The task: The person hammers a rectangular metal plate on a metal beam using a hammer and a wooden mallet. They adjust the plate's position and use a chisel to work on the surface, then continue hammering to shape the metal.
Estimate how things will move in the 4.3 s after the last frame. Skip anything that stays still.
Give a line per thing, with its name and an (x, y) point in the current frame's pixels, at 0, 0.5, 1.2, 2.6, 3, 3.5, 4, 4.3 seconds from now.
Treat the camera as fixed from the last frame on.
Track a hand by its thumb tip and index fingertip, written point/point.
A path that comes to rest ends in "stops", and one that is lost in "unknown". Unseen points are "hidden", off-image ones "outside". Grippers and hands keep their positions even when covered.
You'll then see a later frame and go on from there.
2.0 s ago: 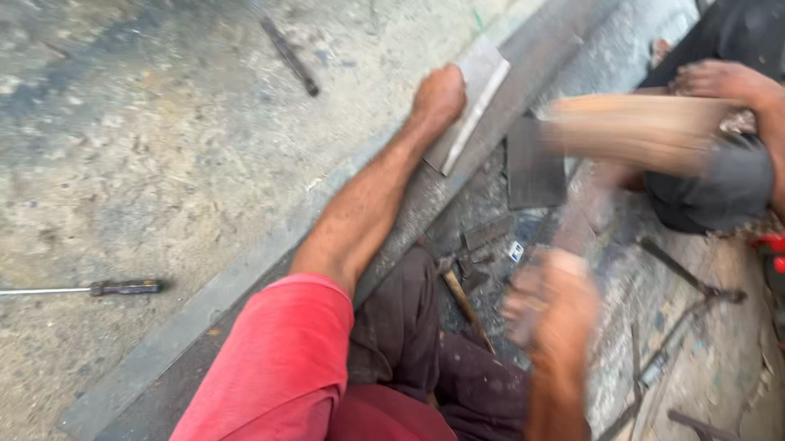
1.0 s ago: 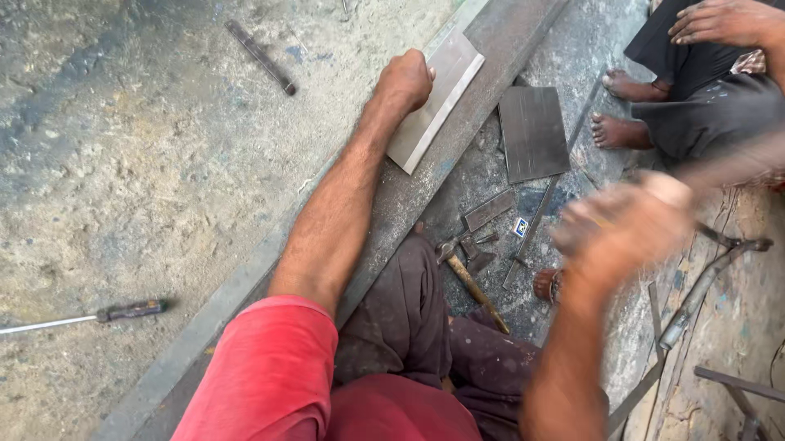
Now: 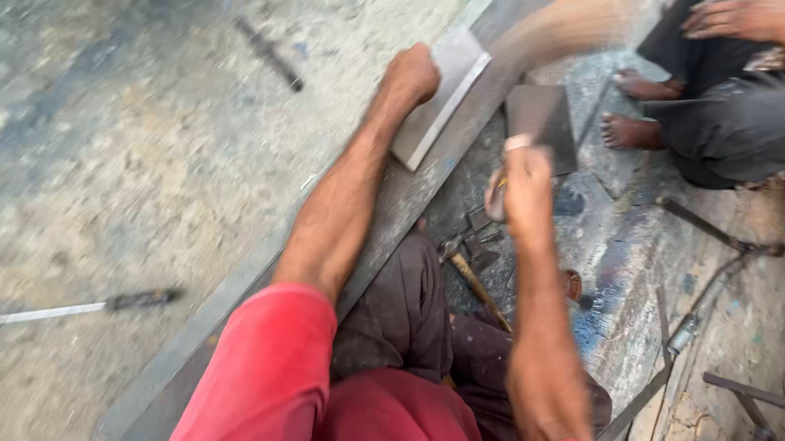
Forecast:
wooden mallet: (542, 86) (575, 75) (509, 121) (712, 245) (657, 204) (480, 197) (513, 207) (614, 206)
narrow rectangular metal plate: (442, 98) (443, 97) (444, 96) (444, 90) (445, 92) (441, 98) (421, 105) (425, 100)
left hand: (429, 65)/(424, 62) (430, 64)/(428, 64) (428, 60)/(425, 59) (434, 56)/(424, 63) (434, 57)/(425, 65) (436, 55)/(423, 61) (421, 67)/(409, 72) (423, 69)/(414, 80)
right hand: (561, 126)/(545, 141) (557, 160)/(543, 171) (516, 192)/(504, 201) (591, 277)/(568, 265) (566, 289)/(549, 278) (494, 289)/(481, 294) (496, 296)/(492, 286) (548, 294)/(584, 259)

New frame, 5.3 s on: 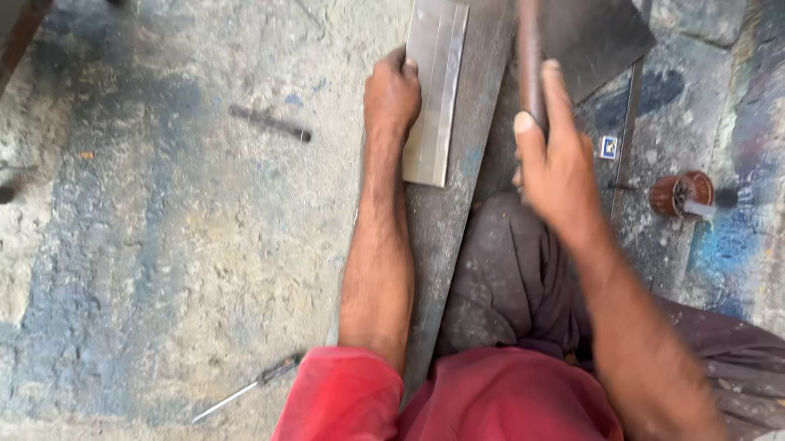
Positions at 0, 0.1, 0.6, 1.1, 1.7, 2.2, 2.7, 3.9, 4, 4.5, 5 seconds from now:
wooden mallet: (530, 43) (555, 39) (618, 53) (566, 29) (531, 90) (560, 139) (475, 199) (745, 227) (714, 201) (643, 195) (676, 74)
narrow rectangular metal plate: (433, 92) (432, 92) (438, 88) (440, 76) (446, 67) (443, 73) (438, 62) (371, 99) (407, 100) (418, 92) (446, 79)
left hand: (410, 62)/(403, 51) (411, 63)/(405, 50) (414, 57)/(406, 43) (419, 49)/(416, 37) (421, 39)/(416, 27) (421, 34)/(413, 27) (422, 9)/outside (457, 125)/(473, 86) (485, 162)/(515, 135) (437, 87)/(372, 47) (445, 80)/(422, 26)
right hand: (530, 114)/(564, 51) (548, 100)/(579, 44) (541, 132)/(566, 74) (578, 139)/(607, 82) (548, 208)/(577, 149) (552, 265)/(576, 207) (514, 300)/(525, 255) (618, 301)/(639, 280) (606, 297)/(624, 278) (599, 296)/(616, 266) (641, 198)/(694, 142)

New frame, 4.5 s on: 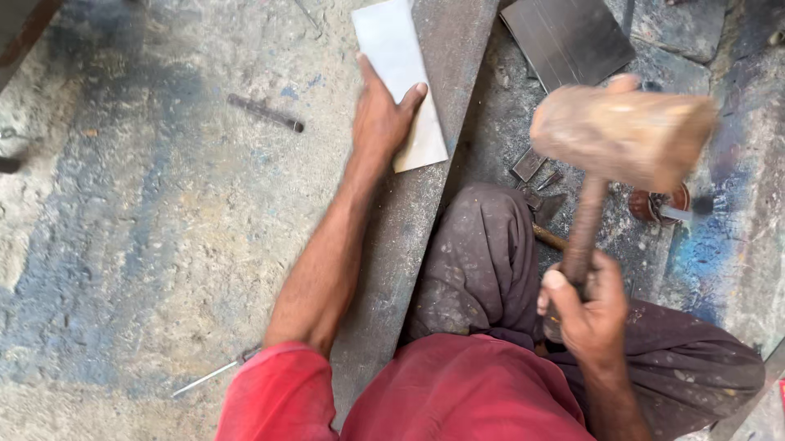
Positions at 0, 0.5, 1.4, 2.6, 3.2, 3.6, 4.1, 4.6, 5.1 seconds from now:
wooden mallet: (597, 181) (618, 66) (584, 38) (552, 112) (479, 167) (517, 192) (575, 136) (556, 109) (556, 109)
narrow rectangular metal plate: (400, 86) (426, 75) (432, 81) (435, 80) (434, 82) (423, 67) (414, 69) (404, 80) (408, 90)
small metal hammer with wooden handle: (549, 238) (549, 238) (549, 238) (549, 238) (549, 238) (549, 238) (549, 238) (549, 238) (611, 230)
left hand: (417, 82)/(358, 42) (425, 76)/(405, 26) (434, 80)/(404, 28) (434, 74)/(410, 52) (432, 72)/(409, 42) (428, 63)/(395, 30) (418, 51)/(391, 20) (406, 59)/(382, 37) (409, 60)/(385, 64)
right hand: (556, 276)/(573, 249) (589, 179)/(637, 129) (549, 90)/(584, 45) (521, 215)/(548, 166) (497, 265)/(507, 217) (532, 271)/(541, 232) (581, 190)/(591, 160) (527, 182)/(533, 174) (551, 234)/(549, 233)

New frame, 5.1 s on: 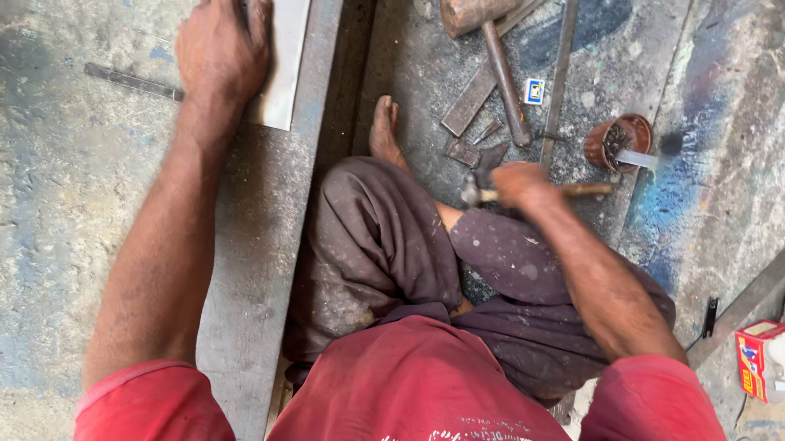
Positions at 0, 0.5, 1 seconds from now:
narrow rectangular metal plate: (277, 37) (289, 16) (291, 10)
short flat dark steel bar: (472, 98) (474, 91) (291, 114)
left hand: outside/(240, 4) (273, 8)/outside (270, 96)/(239, 43)
right hand: (497, 189)/(497, 187) (456, 101)/(492, 101) (317, 164)/(344, 126)

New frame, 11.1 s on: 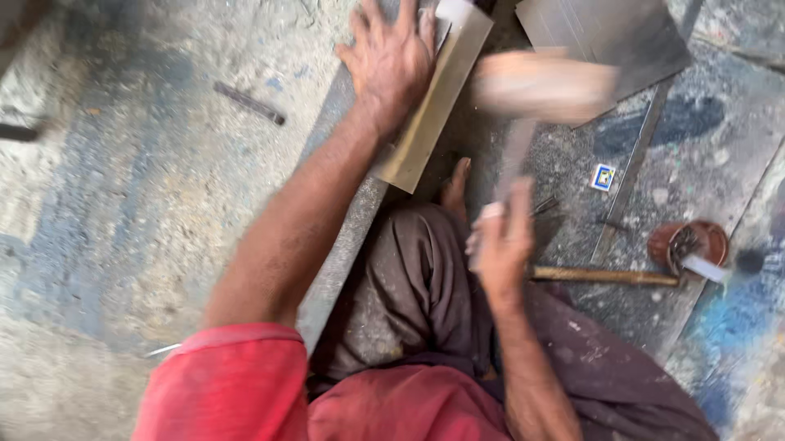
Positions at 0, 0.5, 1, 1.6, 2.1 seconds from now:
wooden mallet: (525, 129) (552, 134) (543, 108) (635, 89) (545, 215)
left hand: (432, 17)/outside (431, 20)/(412, 22) (432, 20)/(416, 5) (433, 11)/outside unknown
right hand: (501, 213)/(533, 184) (504, 217)/(529, 183) (505, 202)/(536, 168) (533, 182)/(569, 150) (485, 285)/(498, 272)

